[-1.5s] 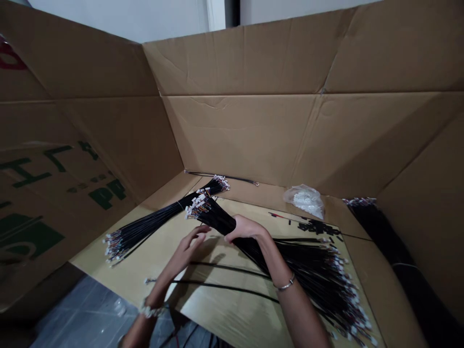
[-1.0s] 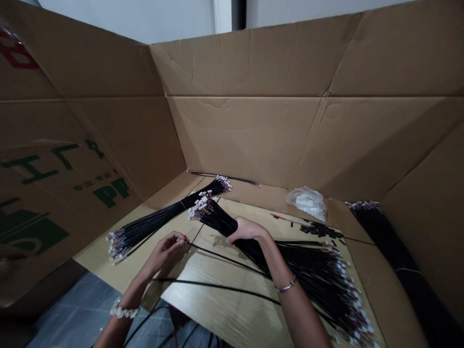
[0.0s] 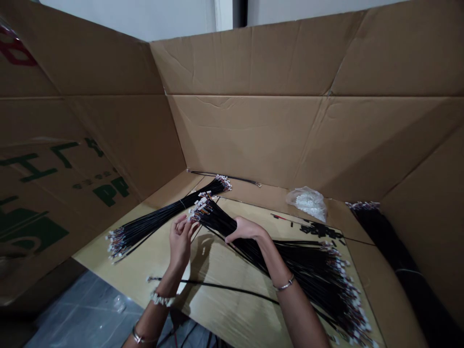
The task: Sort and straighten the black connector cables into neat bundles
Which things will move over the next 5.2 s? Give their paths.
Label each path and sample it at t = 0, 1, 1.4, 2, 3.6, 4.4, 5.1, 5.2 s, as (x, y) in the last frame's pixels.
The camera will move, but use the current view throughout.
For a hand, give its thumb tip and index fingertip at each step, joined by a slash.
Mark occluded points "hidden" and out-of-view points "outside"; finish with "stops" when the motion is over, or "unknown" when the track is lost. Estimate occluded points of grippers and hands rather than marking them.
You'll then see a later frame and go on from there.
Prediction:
large untied black cable bundle: (260, 253) (261, 252) (261, 253) (261, 251) (262, 250) (255, 249) (247, 263) (244, 263)
single black connector cable: (232, 288) (232, 288) (232, 288) (232, 288) (255, 269) hidden hidden hidden
left hand: (194, 220)/(187, 219) (221, 231)/(217, 232) (219, 233)/(217, 234) (153, 280)/(153, 276) (227, 225)/(230, 217) (226, 218)/(224, 222) (201, 274)/(203, 263) (202, 233)/(201, 226)
right hand: (227, 244)/(227, 237) (227, 241)/(225, 234) (228, 243)/(226, 235) (230, 241)/(230, 235) (229, 239)/(225, 230) (243, 251)/(238, 234) (235, 270)/(227, 248) (232, 269)/(225, 250)

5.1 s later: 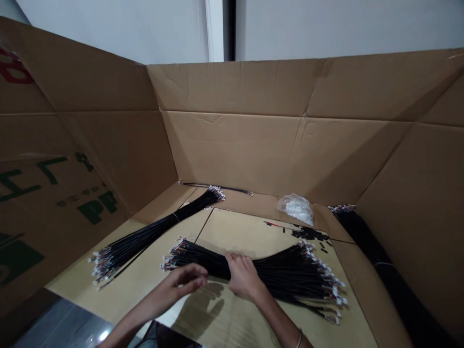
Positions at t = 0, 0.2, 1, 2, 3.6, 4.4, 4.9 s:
large untied black cable bundle: (245, 273) (242, 273) (239, 276) (238, 279) stops
left hand: (202, 286)/(204, 275) (200, 244)/(199, 237) (203, 189)/(203, 192) (205, 194)/(204, 196) (211, 194)/(206, 194) unknown
right hand: (234, 281)/(225, 259) (231, 280)/(222, 261) (229, 289)/(220, 262) stops

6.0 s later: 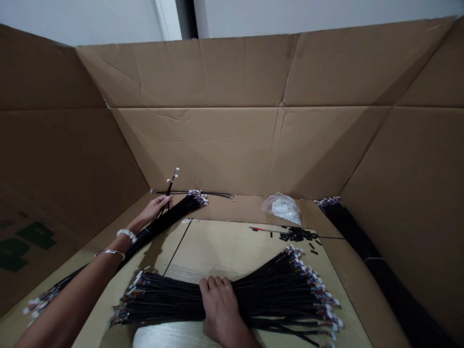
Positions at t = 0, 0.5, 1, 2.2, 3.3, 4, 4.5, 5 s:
small bunch of black connector cables: (147, 227) (145, 231) (145, 233) (135, 237) (149, 229) (152, 225) hidden hidden
left hand: (172, 198)/(171, 206) (171, 202)/(167, 211) (176, 206)/(173, 211) (157, 232)/(160, 221) (156, 230)/(158, 224) (174, 207)/(176, 209) (175, 204)/(175, 207) (178, 208)/(176, 212)
right hand: (209, 322)/(200, 289) (206, 328)/(196, 293) (200, 337)/(197, 295) (156, 193)/(158, 204) (180, 194)/(179, 200) (176, 197)/(178, 202) (187, 202)/(188, 200) (188, 194)/(190, 193)

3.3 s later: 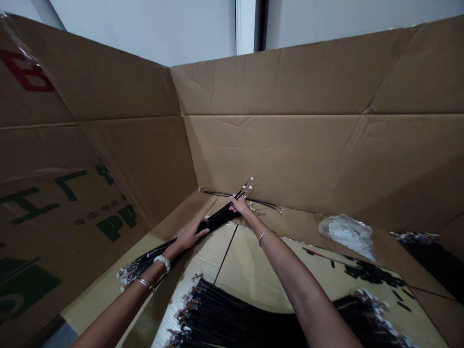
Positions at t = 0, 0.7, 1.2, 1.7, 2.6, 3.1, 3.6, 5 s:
small bunch of black connector cables: (202, 226) (205, 224) hidden hidden hidden hidden (208, 220) (264, 185)
left hand: (208, 229)/(208, 223) (224, 210)/(225, 211) (225, 207)/(224, 209) (228, 212)/(225, 214) (231, 213)/(228, 215) (231, 212)/(230, 217) (203, 233)/(207, 225) (193, 234)/(195, 236)
right hand: (229, 197)/(229, 203) (226, 200)/(228, 205) (235, 206)/(236, 205) (236, 198)/(236, 197) (241, 204)/(238, 204) (236, 208)/(235, 202) (231, 190)/(226, 204) (294, 157)/(286, 173)

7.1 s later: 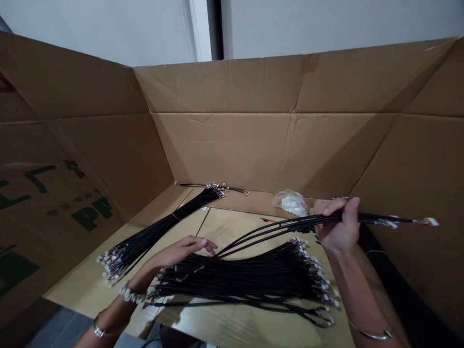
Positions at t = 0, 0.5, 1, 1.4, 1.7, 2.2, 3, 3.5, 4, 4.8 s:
small bunch of black connector cables: (289, 225) (289, 229) (279, 232) (278, 233) (278, 233) (270, 236) (259, 237) (235, 241) (233, 243) (241, 246)
left hand: (210, 243)/(216, 254) (220, 260)/(215, 264) (213, 268)/(208, 272) (206, 272)/(201, 276) (197, 263)/(190, 276) (192, 222)/(192, 235) (191, 224)/(182, 244) (172, 226)/(163, 243) (165, 218)/(153, 235) (189, 172)/(161, 202)
right hand: (357, 197)/(327, 217) (360, 201)/(325, 213) (355, 194)/(327, 207) (350, 197)/(328, 209) (360, 207)/(339, 219) (338, 232)/(321, 241) (300, 222)/(293, 234) (311, 237)/(307, 247) (315, 249)/(318, 252) (242, 254)/(237, 254)

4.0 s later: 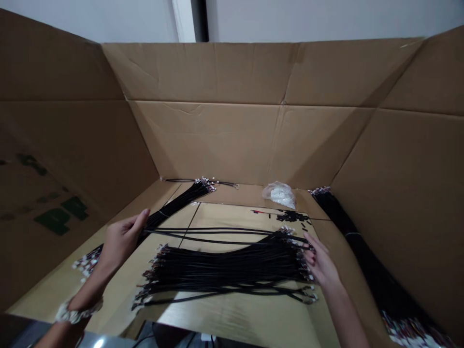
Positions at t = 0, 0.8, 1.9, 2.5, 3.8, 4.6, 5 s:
large untied black cable bundle: (228, 271) (228, 271) (222, 271) (229, 267) (238, 260) (238, 263) (239, 259)
left hand: (150, 216)/(137, 234) (174, 164)/(143, 197) (179, 263)/(178, 244) (206, 288)/(215, 259) (210, 263)/(220, 255) (205, 263)/(215, 258) (198, 256)/(210, 253)
right hand: (302, 235)/(304, 238) (235, 246)/(229, 246) (238, 261)/(243, 262) (245, 292)/(232, 252) (261, 269)/(252, 254) (266, 269)/(256, 259) (279, 271)/(266, 255)

